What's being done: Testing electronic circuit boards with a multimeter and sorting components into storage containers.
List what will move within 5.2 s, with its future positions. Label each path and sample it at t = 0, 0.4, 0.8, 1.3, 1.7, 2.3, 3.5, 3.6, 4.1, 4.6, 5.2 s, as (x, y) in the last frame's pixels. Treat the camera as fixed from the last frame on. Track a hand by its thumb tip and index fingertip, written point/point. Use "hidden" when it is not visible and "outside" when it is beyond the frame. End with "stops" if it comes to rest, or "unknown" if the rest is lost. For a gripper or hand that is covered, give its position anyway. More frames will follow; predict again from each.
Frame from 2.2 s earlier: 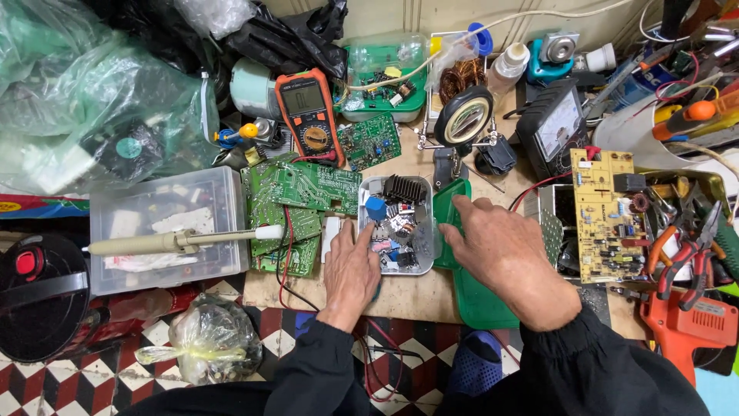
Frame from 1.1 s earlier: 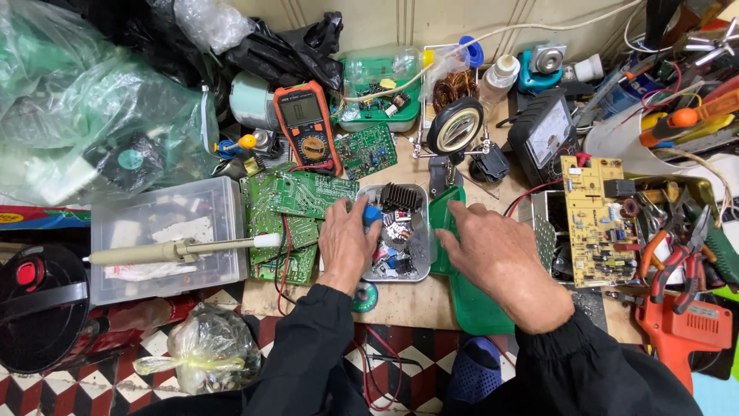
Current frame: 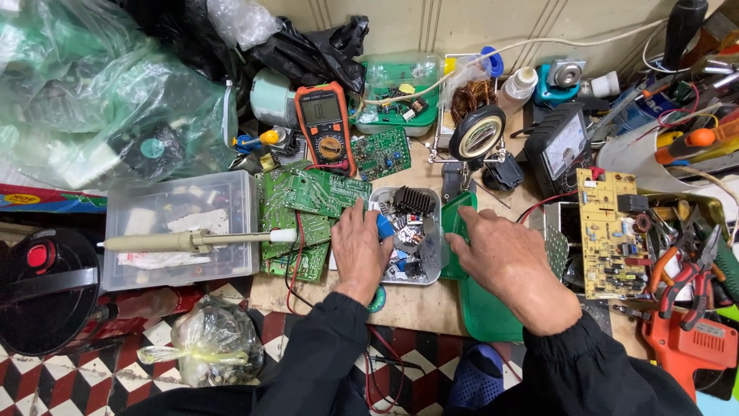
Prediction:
blue block-shaped component: (383, 228) (378, 269) (373, 270) hidden hidden hidden (392, 281) (392, 281) (392, 281) hidden hidden
black finned heatsink: (413, 201) (413, 201) (413, 201) (413, 201) (414, 213) (414, 208) (409, 266) (410, 268) hidden hidden hidden
green plastic lid: (455, 229) (459, 228) (461, 227) (460, 230) (458, 230) (459, 225) (454, 224) (452, 220) (434, 185) (411, 228) (414, 233)
left hand: (390, 238)/(378, 216) (392, 280)/(373, 252) (385, 283)/(370, 253) (408, 211)/(391, 189) (409, 216)/(398, 203) (405, 221)/(401, 204) (407, 288)/(393, 266) (409, 289)/(395, 269) (384, 248)/(385, 242) (359, 258)/(358, 243) (373, 255)/(370, 242)
right hand: (456, 239)/(462, 214) (453, 242)/(466, 218) (456, 244)/(468, 222) (459, 243)/(465, 218) (459, 241)/(463, 217) (456, 244)/(462, 219) (464, 238)/(463, 216) (469, 240)/(459, 205) (465, 237)/(460, 203) (398, 302)/(394, 270) (427, 284)/(450, 258)

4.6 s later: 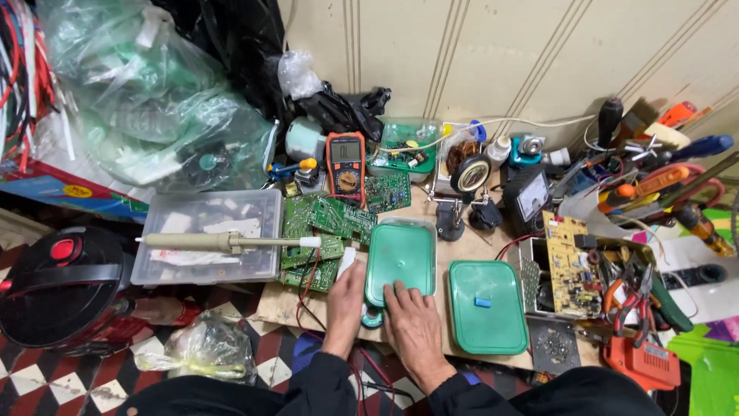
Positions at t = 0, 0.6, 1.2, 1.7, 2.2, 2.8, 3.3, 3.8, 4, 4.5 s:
clear bottle with yellow cap: (413, 134) (413, 134) (413, 134) (413, 134) (413, 134) (413, 134) (413, 134) (413, 134) (406, 128) (408, 93)
left hand: (361, 272)/(358, 265) (371, 275)/(368, 265) (375, 270)/(373, 261) (376, 262)/(371, 244) (381, 274)/(375, 243) (388, 268)/(377, 248) (395, 145)/(399, 137) (339, 121)/(322, 123) (326, 116)/(319, 112) (319, 118)/(322, 104)
right hand: (391, 314)/(391, 284) (416, 301)/(436, 281) (419, 302)/(438, 281) (407, 275)/(428, 253) (385, 241)/(402, 215) (390, 266)/(405, 237) (424, 214)/(430, 215) (444, 120)/(446, 118) (431, 135)/(439, 130) (434, 98)/(434, 85)

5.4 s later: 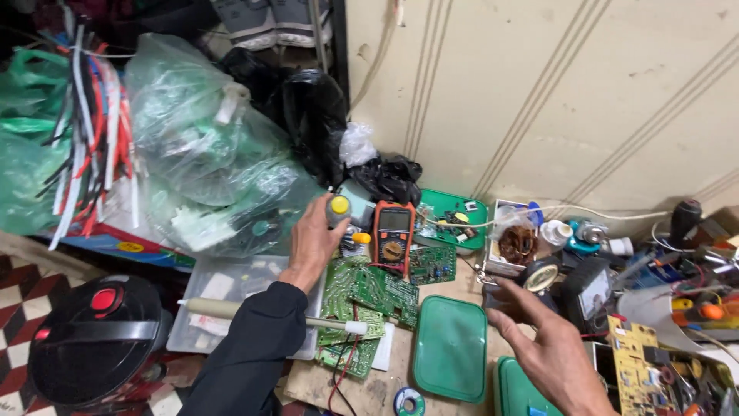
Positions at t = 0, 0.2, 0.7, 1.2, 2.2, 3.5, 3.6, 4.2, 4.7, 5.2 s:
small clear bag of components: (422, 215) (422, 215) (422, 215) (429, 216) (425, 212) (554, 349) (563, 359) (533, 398) outside outside
left hand: (344, 222)/(330, 195) (340, 215)/(317, 199) (342, 209)/(310, 216) (438, 208)/(438, 200) (428, 194)/(428, 193) (572, 364)/(577, 356) (596, 387)/(594, 377) outside/(571, 370) outside/(562, 413) outside
right hand: (491, 322)/(500, 284) (491, 341)/(496, 309) (472, 361)/(470, 335) (465, 384)/(464, 349) (469, 386)/(461, 362) (631, 376)/(612, 356) (644, 393)/(623, 371) outside outside outside

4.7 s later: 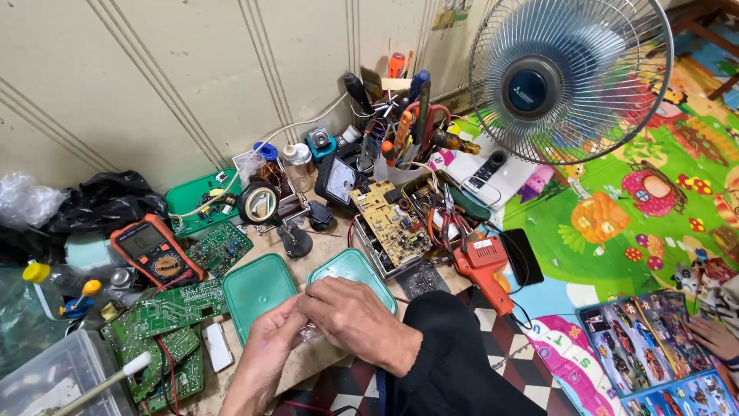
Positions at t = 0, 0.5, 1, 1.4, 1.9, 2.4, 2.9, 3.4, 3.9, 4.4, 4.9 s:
small clear bag of components: (309, 330) (335, 308) (345, 262) (358, 257) hidden hidden hidden hidden hidden hidden hidden
yellow circuit board: (393, 223) (393, 223) (393, 223) (394, 211) (395, 214) (395, 219) (378, 221) stops
long white cable: (266, 142) (266, 142) (266, 142) (266, 142) (266, 142) (266, 142) (266, 142) (266, 142) (266, 142) (256, 154) (250, 140)
small dark green circuit board: (219, 248) (219, 248) (219, 248) (219, 248) (219, 248) (219, 248) (219, 248) (219, 248) (219, 248) (219, 248) (202, 263)
left hand: (305, 314)/(313, 291) (331, 311)/(338, 287) (345, 269)/(344, 262) (359, 268)/(359, 261) (389, 265)/(390, 265) (379, 263)/(380, 267) (374, 301)/(372, 286) (273, 274)/(286, 286) (168, 235)/(171, 226) (175, 222)/(170, 221) (143, 199)/(143, 199)
right hand: (314, 318)/(302, 305) (339, 302)/(331, 296) (396, 266)/(406, 232) (409, 242)/(409, 226) (408, 237)/(405, 230) (409, 239)/(404, 230) (392, 271)/(379, 246) (385, 268)/(377, 243) (179, 298)/(183, 283) (191, 238)/(209, 220) (197, 236)/(219, 228)

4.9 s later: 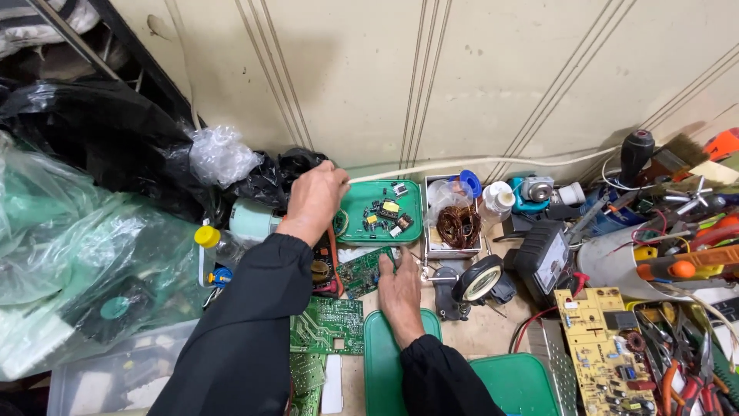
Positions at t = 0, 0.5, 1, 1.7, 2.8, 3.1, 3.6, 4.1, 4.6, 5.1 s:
small dark green circuit board: (364, 274) (349, 290) (349, 302) (342, 297) (354, 291) (354, 291) (354, 290) (353, 304) stops
green-lidded box topped with loose components: (379, 211) (379, 211) (379, 211) (379, 211) (380, 210) (381, 209) (377, 210) (375, 228) (381, 248) (397, 369)
orange multimeter: (323, 268) (323, 268) (323, 268) (323, 268) (323, 268) (323, 268) (307, 271) (306, 268) (308, 265) (301, 259)
left hand: (346, 187)/(345, 186) (345, 188)/(341, 205) (338, 206)/(343, 203) (343, 222)/(335, 210) (335, 217)/(353, 197) (335, 214)/(347, 185) (313, 223)/(336, 189) (306, 225)/(336, 188) (309, 229)/(330, 188) (313, 270)/(329, 233)
right hand: (385, 258)/(401, 250) (380, 273)/(385, 259) (380, 268)/(391, 260) (374, 285)/(371, 292) (381, 227)/(390, 238) (383, 225)/(390, 239) (378, 221)/(385, 239) (374, 237)/(382, 246) (389, 279)/(382, 277) (416, 407)/(405, 396)

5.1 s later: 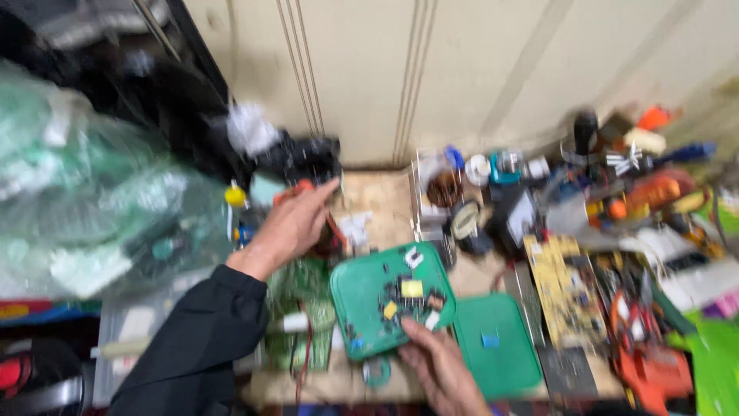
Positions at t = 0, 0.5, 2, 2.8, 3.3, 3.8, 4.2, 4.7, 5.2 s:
green-lidded box topped with loose components: (393, 298) (432, 354) (394, 341) (413, 340) (417, 334) (412, 329) (404, 332) (380, 342) (377, 337)
small blue capacitor: (490, 341) (490, 341) (490, 341) (490, 341) (495, 348) (501, 355) (507, 362) stops
left hand: (323, 214)/(335, 185) (343, 340)/(340, 291) (340, 354)/(351, 329) (353, 360)/(360, 345) (371, 321)/(363, 319) (378, 316)/(369, 319) (367, 315)/(359, 320) (343, 320)/(319, 318) (345, 317)/(318, 316)
right hand: (409, 326)/(400, 323) (442, 374)/(433, 366) (405, 353)/(411, 362) (533, 357)/(522, 344) (492, 355)/(498, 344) (500, 332)/(502, 324) (462, 296)/(445, 283) (435, 292)/(416, 279) (425, 285)/(405, 273)

